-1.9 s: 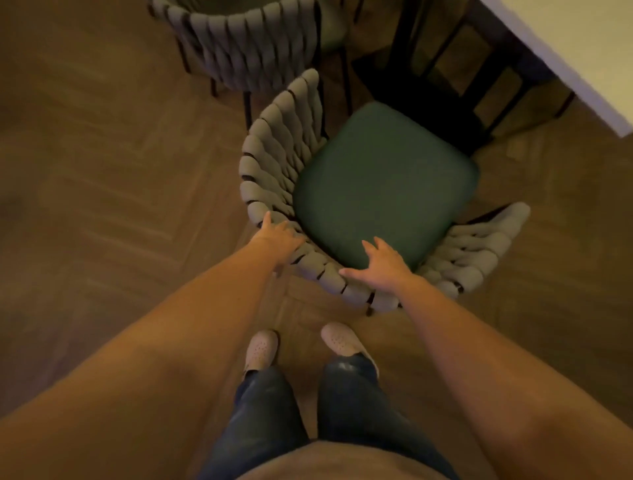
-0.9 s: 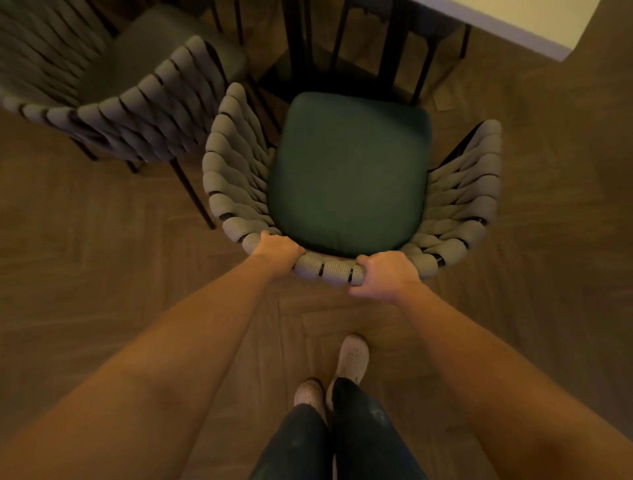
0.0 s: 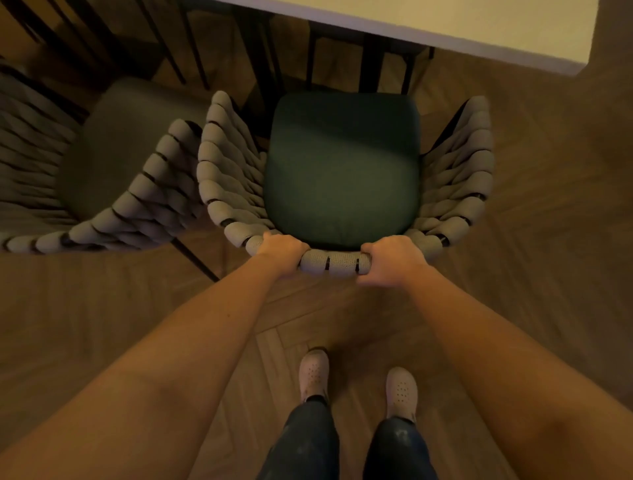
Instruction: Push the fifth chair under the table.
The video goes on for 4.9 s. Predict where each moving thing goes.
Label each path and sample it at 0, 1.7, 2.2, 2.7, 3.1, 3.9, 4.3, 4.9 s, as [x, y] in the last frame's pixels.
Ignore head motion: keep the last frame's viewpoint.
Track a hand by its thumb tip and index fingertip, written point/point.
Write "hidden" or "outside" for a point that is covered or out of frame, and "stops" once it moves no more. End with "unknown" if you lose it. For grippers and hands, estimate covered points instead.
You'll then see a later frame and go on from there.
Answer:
woven chair with green seat: [342, 180] [344, 164] [349, 151] [333, 128] [333, 122] [325, 129] [323, 131] [334, 118]
right hand: [354, 273]/[363, 255] [447, 199]/[487, 200] [442, 189]/[483, 193] [403, 159]/[445, 163] [400, 147]/[440, 149] [382, 152]/[425, 154] [378, 155]/[420, 156] [347, 154]/[394, 150]

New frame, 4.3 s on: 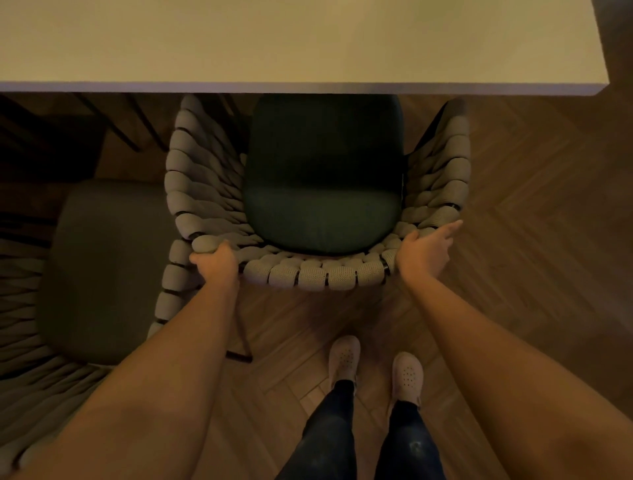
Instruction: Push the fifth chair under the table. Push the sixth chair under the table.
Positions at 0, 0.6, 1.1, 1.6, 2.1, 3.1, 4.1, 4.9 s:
woven chair with green seat: [320, 186] [329, 173] [318, 176] stops
woven chair with olive-grey seat: [99, 277] [99, 277] [99, 277] [119, 270] [120, 257] [110, 220] [118, 226] [134, 215]
left hand: [226, 243]/[200, 253] [229, 282]/[215, 280] [142, 469]/[114, 449] outside outside outside outside outside
right hand: [418, 231]/[465, 222] [387, 240]/[438, 225] [195, 414]/[214, 354] [60, 464]/[61, 421] [35, 417]/[40, 406] [23, 338]/[26, 322] [96, 275]/[121, 275] [123, 237]/[157, 232]

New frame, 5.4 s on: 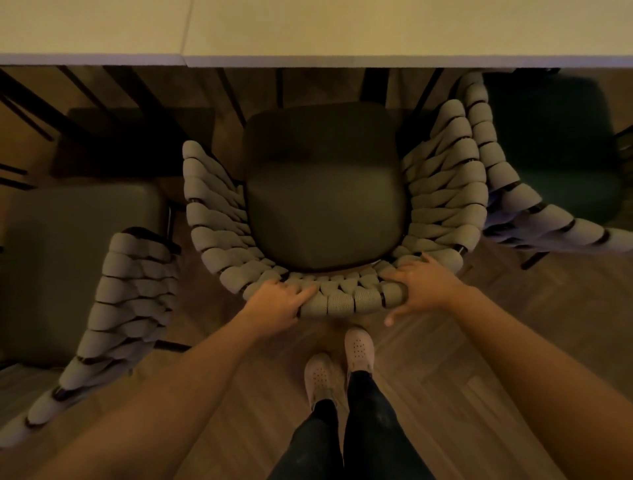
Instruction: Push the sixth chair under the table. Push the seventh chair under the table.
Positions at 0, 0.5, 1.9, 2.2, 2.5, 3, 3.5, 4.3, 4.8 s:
woven chair with olive-grey seat: [328, 203] [328, 172] [263, 151] stops
woven chair with olive-grey seat: [79, 287] [79, 287] [79, 287] [79, 287] [79, 287] [71, 277] [88, 282] [111, 216] [118, 204]
left hand: [305, 310]/[318, 278] [286, 254]/[301, 232] [191, 287]/[165, 246] [13, 452]/outside outside outside outside outside outside
right hand: [379, 316]/[380, 277] [377, 254]/[371, 246] [212, 275]/[206, 225] [59, 389]/[47, 332] outside outside outside outside [11, 316]/[19, 292]

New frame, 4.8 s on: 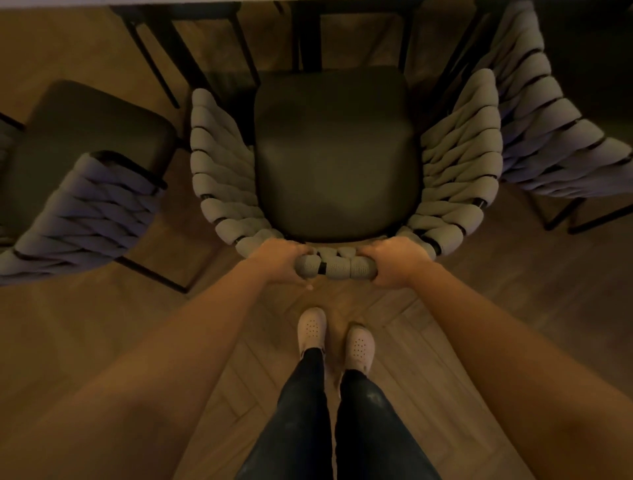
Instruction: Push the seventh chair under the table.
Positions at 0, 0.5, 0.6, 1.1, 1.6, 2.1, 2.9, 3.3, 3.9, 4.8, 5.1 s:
woven chair with olive-grey seat: [341, 168] [340, 170] [341, 171] [355, 168] [351, 155] [352, 147] [353, 113] [354, 113] [354, 106] [353, 103] [345, 104]
left hand: [314, 280]/[313, 252] [254, 226]/[224, 235] [253, 223]/[229, 233] [264, 220]/[257, 225] [250, 181]/[237, 183] [323, 192]/[299, 162] [342, 184]/[320, 165] [342, 179]/[323, 161] [343, 173]/[325, 156] [337, 180]/[317, 161] [294, 184]/[282, 154]
right hand: [365, 276]/[352, 252] [445, 223]/[478, 185] [451, 222]/[492, 192] [489, 212]/[532, 192] [465, 203]/[508, 186] [456, 175]/[496, 161] [404, 178]/[415, 162] [405, 172]/[415, 160] [408, 170]/[416, 156] [402, 172]/[410, 158] [358, 186]/[370, 164]

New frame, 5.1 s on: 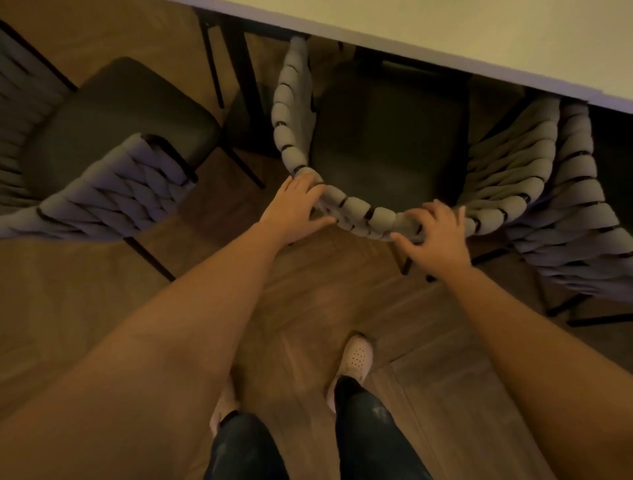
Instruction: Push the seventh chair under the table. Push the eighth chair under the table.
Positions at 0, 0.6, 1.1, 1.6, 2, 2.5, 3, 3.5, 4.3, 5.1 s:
woven chair with olive-grey seat: [99, 146] [99, 146] [99, 146] [110, 149] [109, 150] [134, 137] [120, 133] [122, 135] [128, 117] [122, 102]
left hand: [333, 215]/[328, 183] [5, 261]/[0, 206] outside outside outside outside outside outside outside [26, 157]/[58, 150]
right hand: [394, 233]/[409, 214] [69, 241]/[97, 195] outside outside outside [39, 202]/[50, 190] [7, 175]/[62, 176] [112, 176]/[146, 192] [160, 147]/[189, 152] [121, 178]/[124, 174]

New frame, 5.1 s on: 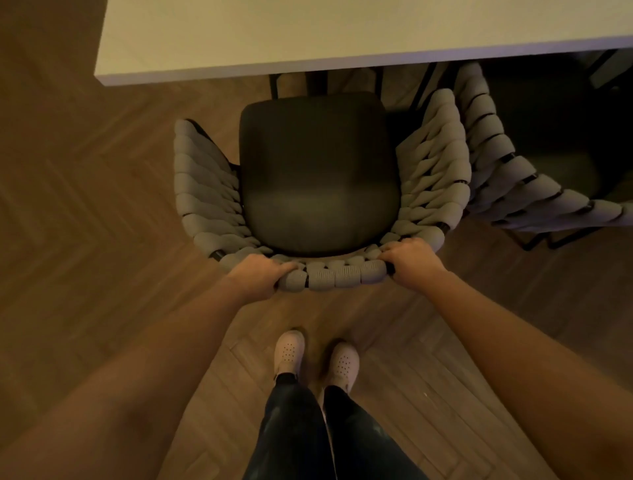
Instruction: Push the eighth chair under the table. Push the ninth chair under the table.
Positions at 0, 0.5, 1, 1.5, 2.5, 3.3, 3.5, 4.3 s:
woven chair with olive-grey seat: [321, 186] [330, 153] [329, 152] [306, 147] hidden hidden hidden hidden
left hand: [284, 277]/[301, 258] [284, 234]/[301, 221] [286, 233]/[298, 219] [211, 224]/[200, 192] outside outside outside outside
right hand: [384, 264]/[374, 258] [389, 229]/[382, 226] [388, 226]/[383, 223] [277, 204]/[274, 172] [26, 15]/outside outside outside outside

